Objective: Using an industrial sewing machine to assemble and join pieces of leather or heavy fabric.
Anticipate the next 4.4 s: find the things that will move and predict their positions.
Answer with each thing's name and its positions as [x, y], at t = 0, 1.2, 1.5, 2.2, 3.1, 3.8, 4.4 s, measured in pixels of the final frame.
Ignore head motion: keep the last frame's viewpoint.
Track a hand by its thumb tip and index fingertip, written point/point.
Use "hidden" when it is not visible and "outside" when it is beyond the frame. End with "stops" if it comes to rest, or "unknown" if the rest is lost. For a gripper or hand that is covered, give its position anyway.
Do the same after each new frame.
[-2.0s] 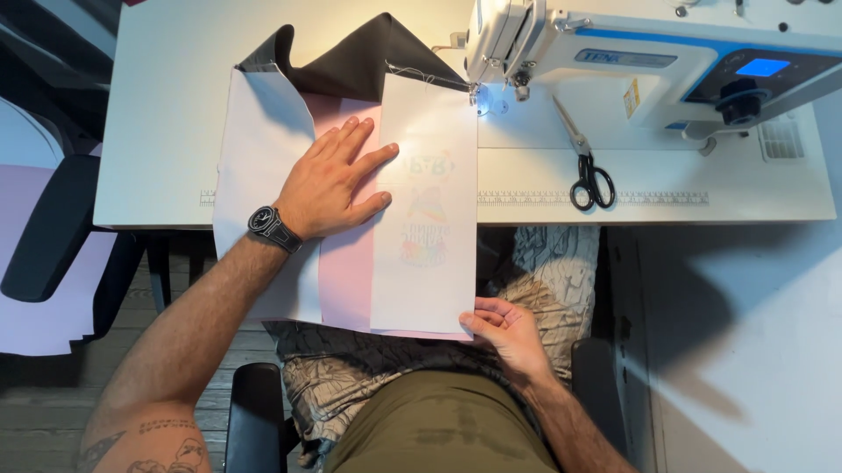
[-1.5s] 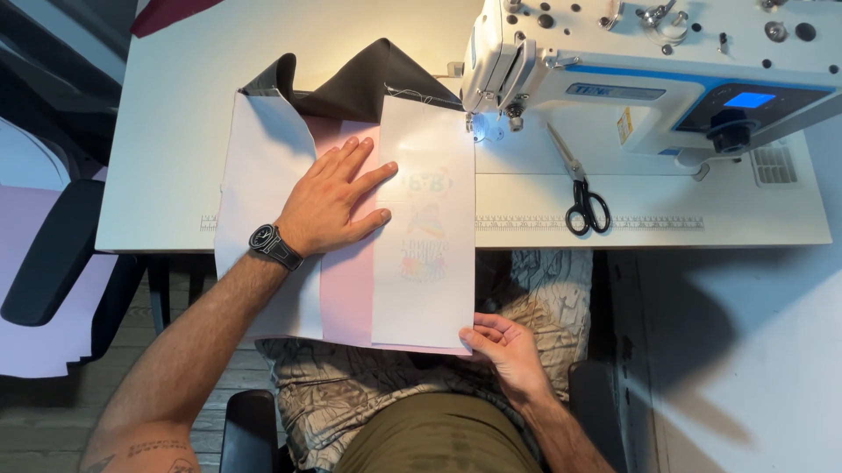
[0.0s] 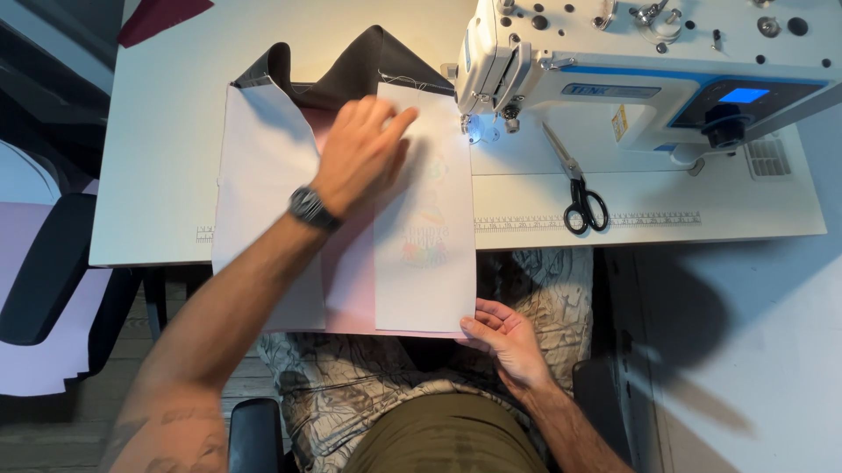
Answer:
white, pink and black leather panel: [349, 197] [353, 192] [351, 190] [354, 189] [364, 183] [351, 183] [350, 183]
left hand: [399, 134]/[412, 109] [451, 91]/[448, 84] [450, 89]/[449, 83] [427, 75]/[436, 44] [427, 270]/[445, 242] [463, 176]/[458, 104] [467, 177]/[456, 108]
right hand: [468, 326]/[467, 305] [472, 320]/[472, 305] [473, 317]/[471, 302] [477, 308]/[477, 290] [479, 284]/[472, 280] [473, 298]/[464, 280] [472, 293]/[458, 279]

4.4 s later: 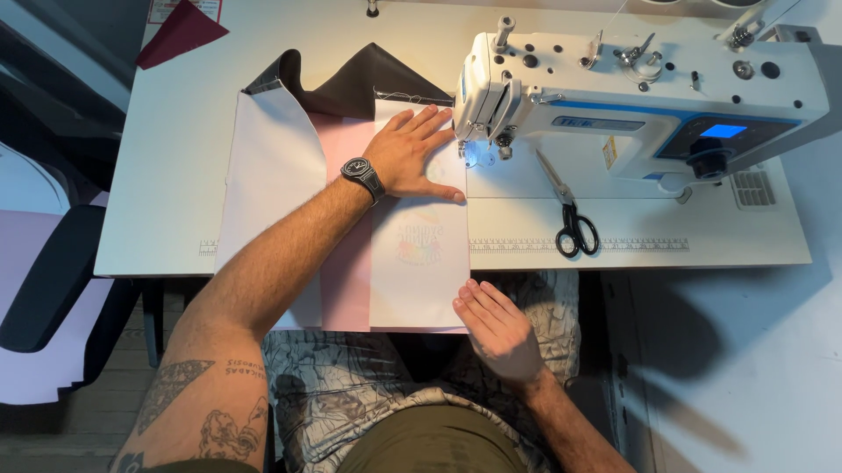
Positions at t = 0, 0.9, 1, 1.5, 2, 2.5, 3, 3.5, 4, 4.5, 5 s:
white, pink and black leather panel: [349, 204] [348, 197] [349, 196] [350, 192] [348, 189] [352, 188] [355, 194] [352, 196] [347, 192] [350, 181] [355, 161]
left hand: [462, 199]/[453, 132] [460, 192]/[453, 121] [460, 191]/[453, 120] [457, 188]/[454, 110] [405, 311]/[420, 289] [419, 234]/[409, 232] [450, 144]/[454, 115] [444, 142]/[441, 97] [436, 106]/[441, 95] [447, 130]/[440, 87] [449, 123]/[441, 74]
right hand: [465, 313]/[451, 299] [468, 304]/[455, 290] [469, 304]/[455, 288] [472, 311]/[459, 285] [466, 299]/[456, 288] [467, 276]/[450, 262] [466, 295]/[452, 271] [478, 304]/[452, 273] [474, 308]/[449, 276] [483, 301]/[454, 261] [434, 311]/[454, 245]

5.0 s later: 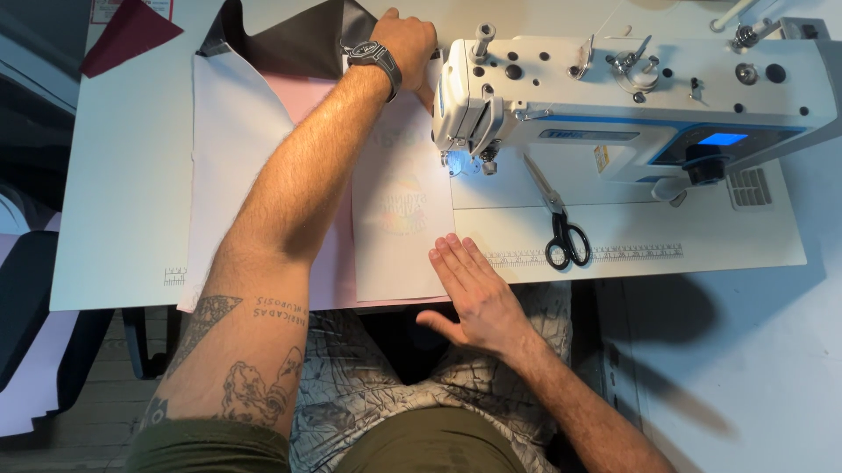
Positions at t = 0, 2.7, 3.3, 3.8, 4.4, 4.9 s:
white, pink and black leather panel: [326, 164] [335, 79] [327, 66] [320, 75] [314, 70] [304, 61]
right hand: [416, 320]/[435, 251] [397, 264]/[433, 185] [396, 257]/[434, 182] [399, 255]/[435, 185] [395, 250]/[428, 189] [418, 224]/[438, 178]

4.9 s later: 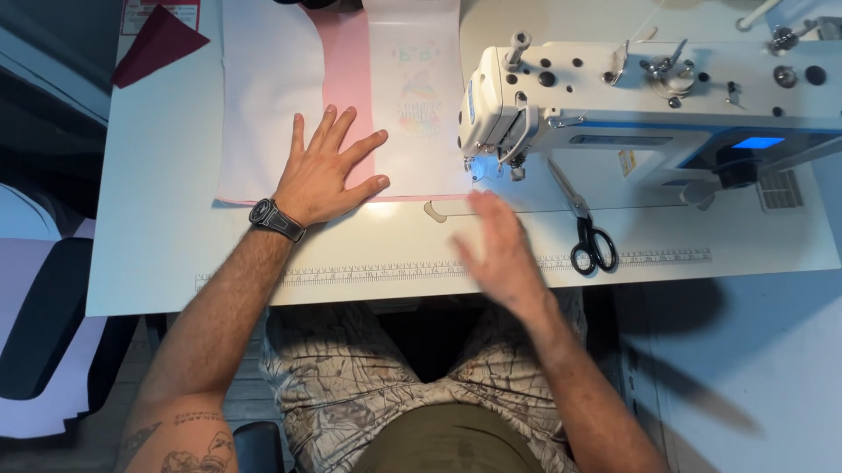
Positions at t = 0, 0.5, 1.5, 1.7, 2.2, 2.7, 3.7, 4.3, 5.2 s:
white, pink and black leather panel: [345, 81] [345, 87] [345, 105] [345, 106] [345, 95] [342, 96] [344, 133] [340, 131] [349, 88]
black desk lamp: [309, 4] [309, 4] [309, 4] [309, 4] [309, 4] [309, 4] outside outside hidden
left hand: [386, 183]/[384, 139] [390, 184]/[389, 137] [386, 171]/[380, 126] [387, 169]/[382, 126] [385, 179]/[382, 134] [383, 175]/[381, 130] outside outside outside
right hand: [456, 242]/[475, 196] [442, 70]/[471, 47] [478, 31]/[467, 13] [476, 34]/[464, 11] [458, 22]/[454, 11] [450, 37]/[441, 34] [439, 60]/[420, 43] [437, 61]/[422, 45] [455, 44]/[447, 24]

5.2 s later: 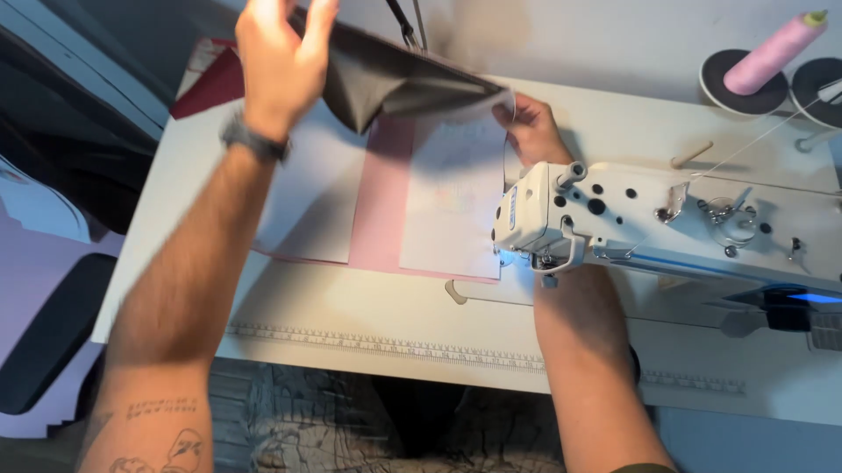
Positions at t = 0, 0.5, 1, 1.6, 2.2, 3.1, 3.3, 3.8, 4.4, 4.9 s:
white, pink and black leather panel: [379, 158] [397, 152] [395, 153] [401, 142] [401, 135] [386, 151] [383, 154] [383, 156] [385, 148] [382, 149]
left hand: [329, 3]/outside [468, 251]/[484, 217] [468, 254]/[481, 214] [470, 251]/[483, 210] [462, 259]/[493, 247] [433, 254]/[426, 185] [432, 254]/[424, 184] [433, 254]/[423, 182] [432, 251]/[421, 177] [433, 247]/[420, 174]
right hand: [497, 117]/[492, 98] [504, 97]/[499, 88] [511, 89]/[508, 77] [510, 82]/[506, 70] [509, 73]/[503, 60] [470, 302]/[491, 266] [477, 307]/[492, 270] [486, 311]/[495, 267] [627, 342]/[667, 321] [665, 359]/[706, 340]

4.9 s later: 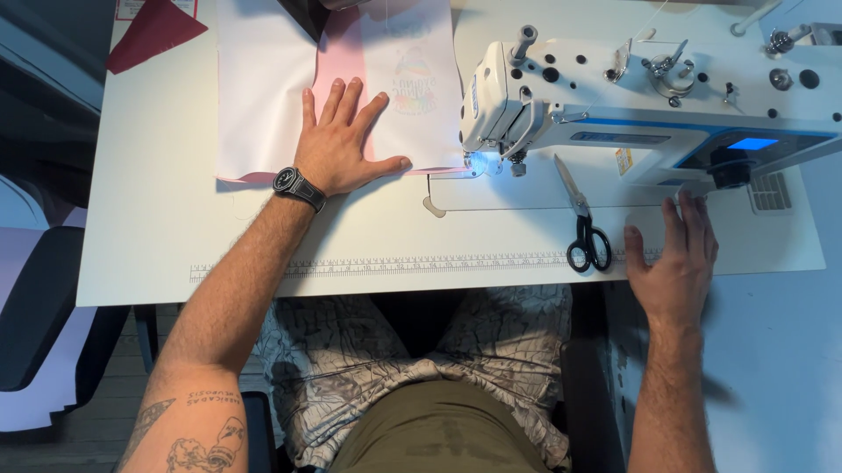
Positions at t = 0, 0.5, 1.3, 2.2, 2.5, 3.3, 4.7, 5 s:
white, pink and black leather panel: [339, 72] [340, 72] [341, 75] [328, 77] [316, 84] [252, 132] [231, 183] [234, 181]
black-handled scissors: [583, 219] [583, 219] [583, 219] [583, 219] [583, 219] [581, 217] [425, 183] [423, 180]
left hand: [405, 165]/[383, 97] [405, 163]/[383, 94] [405, 163]/[384, 95] [402, 153]/[372, 89] [398, 155]/[362, 94] [378, 173]/[313, 132] [367, 187]/[304, 167] [372, 194]/[308, 166]
right hand: [632, 230]/[665, 203] [620, 236]/[647, 221] [626, 232]/[652, 215] [620, 251]/[647, 234] [611, 262]/[625, 253] [574, 259]/[598, 256] [438, 184]/[420, 218] [437, 181]/[422, 213]

